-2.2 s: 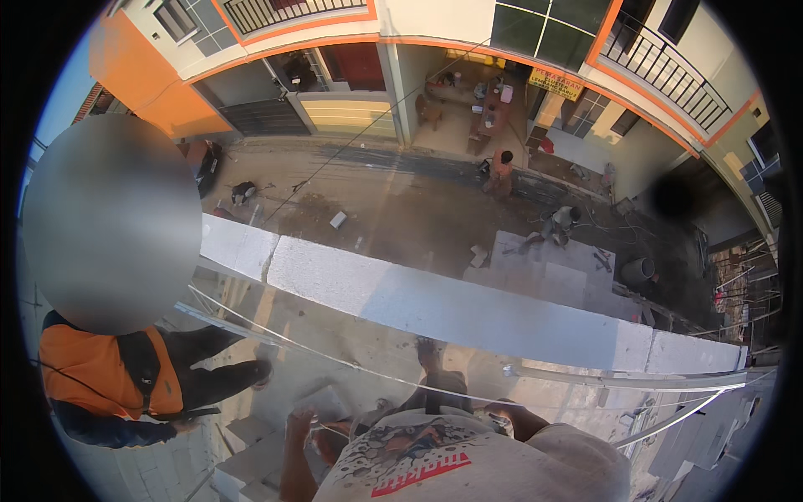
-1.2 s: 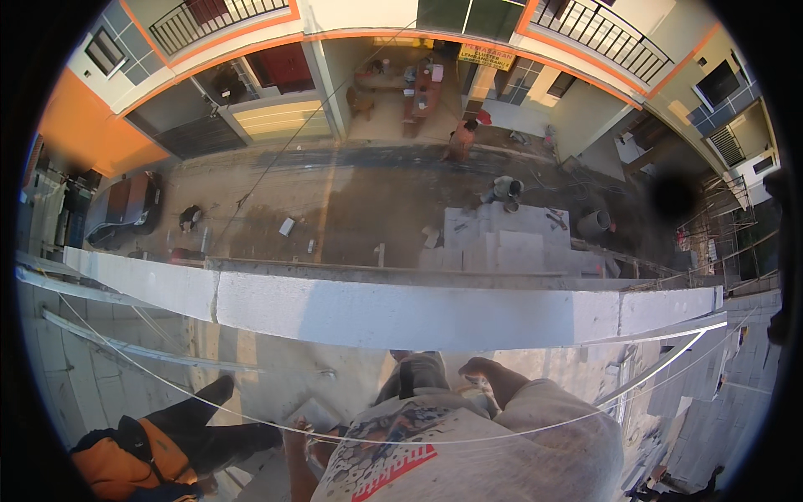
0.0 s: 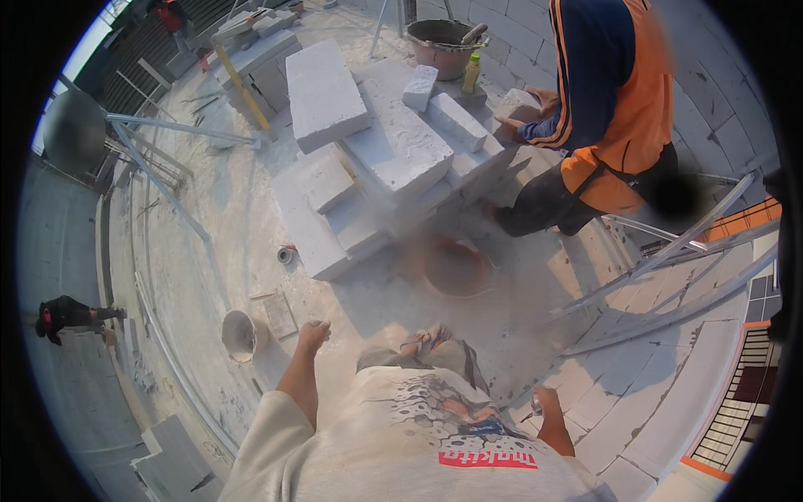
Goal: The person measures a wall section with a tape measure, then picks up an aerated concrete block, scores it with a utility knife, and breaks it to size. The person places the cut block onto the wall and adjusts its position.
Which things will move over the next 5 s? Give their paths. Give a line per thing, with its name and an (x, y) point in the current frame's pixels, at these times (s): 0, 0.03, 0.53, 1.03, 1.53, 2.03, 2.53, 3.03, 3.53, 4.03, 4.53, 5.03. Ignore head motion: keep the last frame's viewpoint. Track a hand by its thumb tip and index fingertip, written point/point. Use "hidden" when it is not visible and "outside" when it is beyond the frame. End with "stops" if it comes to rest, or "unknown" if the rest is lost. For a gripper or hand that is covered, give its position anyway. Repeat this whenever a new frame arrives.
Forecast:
small silver tape measure: (537, 404) (543, 394) (461, 292) (346, 179) (335, 88) (324, 93) stops
left hand: (334, 319)/(333, 325) (325, 332)/(324, 337) (300, 361)/(304, 363) (266, 391)/(272, 395) (258, 365)/(264, 370) (226, 311)/(229, 319) (199, 169)/(203, 175) (218, 230)/(219, 236) (206, 255)/(208, 262) (183, 163)/(186, 167) (187, 189)/(189, 194) (198, 106)/(200, 112)
right hand: (529, 390)/(530, 397) (539, 378)/(541, 385) (456, 290)/(468, 287) (346, 184)/(361, 177) (337, 97)/(347, 85) (344, 125)/(357, 103) (276, 335)/(283, 348) (321, 271)/(326, 276) (319, 212)/(323, 217) (281, 151)/(287, 153) (272, 113)/(278, 118) (282, 41)/(290, 40)

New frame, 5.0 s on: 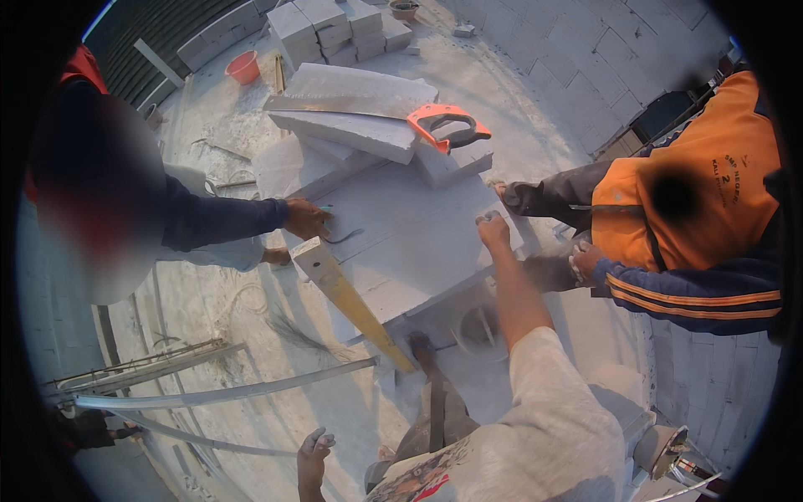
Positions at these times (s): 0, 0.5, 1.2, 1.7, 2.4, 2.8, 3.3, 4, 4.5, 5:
small aerated concrete block: (455, 158) (449, 161) (492, 261) (364, 447) outside outside outside outside outside outside
left hand: (321, 442)/(322, 435) (331, 451)/(331, 453) (328, 407)/(325, 401) (345, 464)/(308, 435) outside outside outside outside outside outside
right hand: (476, 218)/(488, 214) (484, 151)/(486, 158) (501, 284)/(522, 276) (425, 411)/(406, 377) outside (265, 477)/(261, 472) outside outside outside outside

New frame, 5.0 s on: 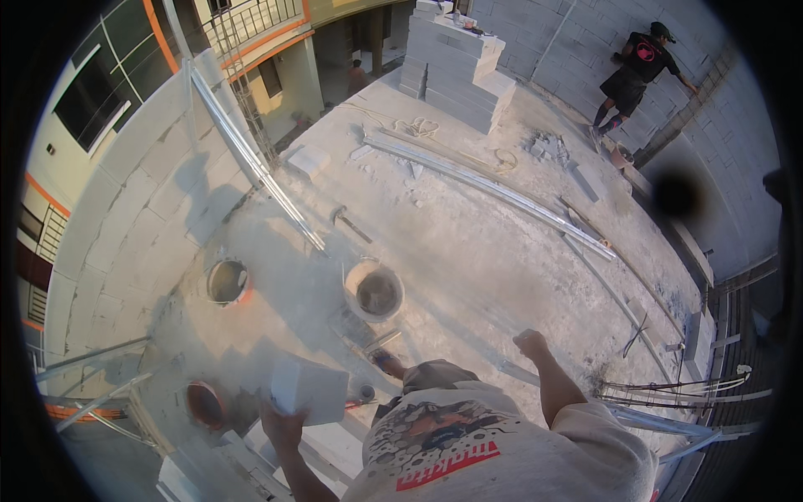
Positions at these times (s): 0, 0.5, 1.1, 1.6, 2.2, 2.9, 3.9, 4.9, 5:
small aerated concrete block: (309, 389) (367, 279) (388, 201) (398, 137) (422, 108) (445, 83) (432, 62) (358, 112) (353, 118)
long steel machete: hidden hidden (457, 17) (457, 17) (457, 17) (458, 17) (445, 0) (353, 64) (345, 81)
left hand: (307, 409)/(275, 396) (340, 296)/(327, 291) (389, 207)/(360, 201) (398, 139)/(376, 136) (435, 87)/(415, 96) (452, 77)/(433, 84) (444, 63)/(426, 63) (368, 118)/(345, 115) (361, 124)/(339, 119)
right hand: (515, 339)/(519, 340) (536, 340)/(537, 341) (551, 181)/(554, 185) (553, 142)/(558, 144) (471, 23)/(469, 19) (461, 20)/(456, 19) (461, 4)/(461, 1) (387, 73)/(387, 76) (377, 89)/(377, 93)

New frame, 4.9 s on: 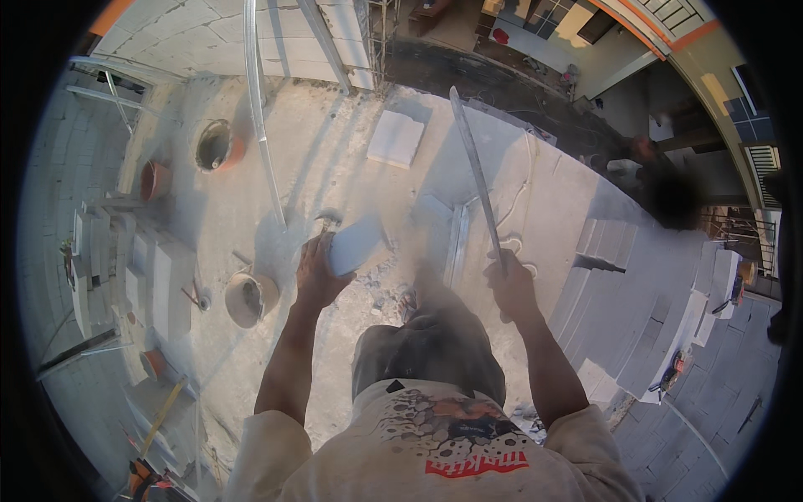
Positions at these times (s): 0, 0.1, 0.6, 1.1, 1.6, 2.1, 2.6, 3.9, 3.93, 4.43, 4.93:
small aerated concrete block: (359, 246) (365, 231) (374, 208) stops
long steel machete: (479, 186) (451, 176) (391, 184) (392, 178) (396, 171) (404, 171) (416, 175) (409, 161) (420, 167) stops
left hand: (347, 271)/(332, 232) (353, 254)/(342, 214) (363, 217)/(362, 195) stops
right hand: (491, 268)/(492, 264) (460, 248)/(459, 247) (396, 223)/(396, 232) (395, 224)/(392, 230) (391, 222)/(386, 230) (396, 221)/(389, 229) (399, 221)/(393, 226) (401, 221)/(391, 225) (406, 222)/(392, 224) (410, 223)/(397, 229) (403, 224)/(391, 233)

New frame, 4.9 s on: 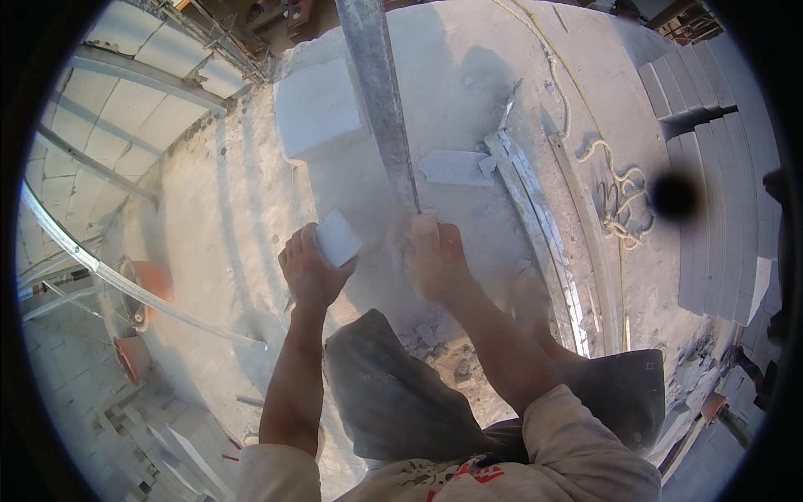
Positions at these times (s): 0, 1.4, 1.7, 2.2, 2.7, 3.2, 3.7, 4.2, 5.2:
small aerated concrete block: (336, 240) (335, 238) (335, 238) (335, 238) (339, 240) (343, 440) outside hidden hidden
long steel machete: (385, 110) (346, 120) (363, 186) (392, 235) (417, 234) (364, 269) hidden hidden hidden
left hand: (350, 258)/(317, 226) (348, 256)/(314, 225) (349, 255)/(315, 224) (348, 254)/(314, 222) (351, 259)/(312, 227) (285, 458)/(306, 431) outside unknown
right hand: (419, 234)/(407, 264) (408, 251)/(408, 260) (413, 258)/(419, 267) (427, 284)/(435, 290) (433, 296)/(450, 283) (454, 368)/(472, 338) unknown

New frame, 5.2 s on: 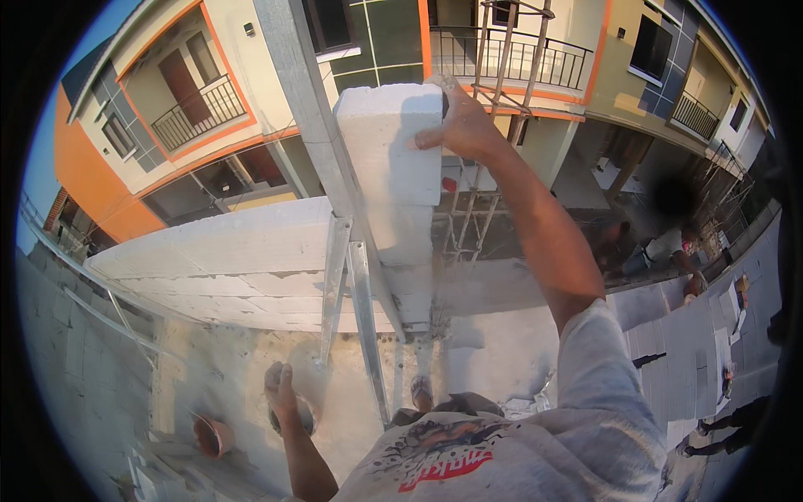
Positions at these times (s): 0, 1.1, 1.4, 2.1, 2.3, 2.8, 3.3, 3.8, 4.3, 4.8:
small aerated concrete block: (390, 144) (388, 159) (387, 157) (488, 189) (466, 317) outside outside outside outside (255, 494)
left hand: (286, 367)/(281, 364) (319, 399)/(315, 399) (328, 417)/(318, 417) (352, 453)/(345, 456) (367, 446)/(371, 443) outside outside outside outside (242, 497)/(256, 498)
right hand: (414, 144)/(427, 90) (400, 152)/(411, 100) (392, 153)/(412, 88) (512, 169)/(504, 100) (488, 313)/(461, 234) outside outside (300, 440)/(308, 434) (319, 433)/(326, 429) (320, 446)/(321, 436)

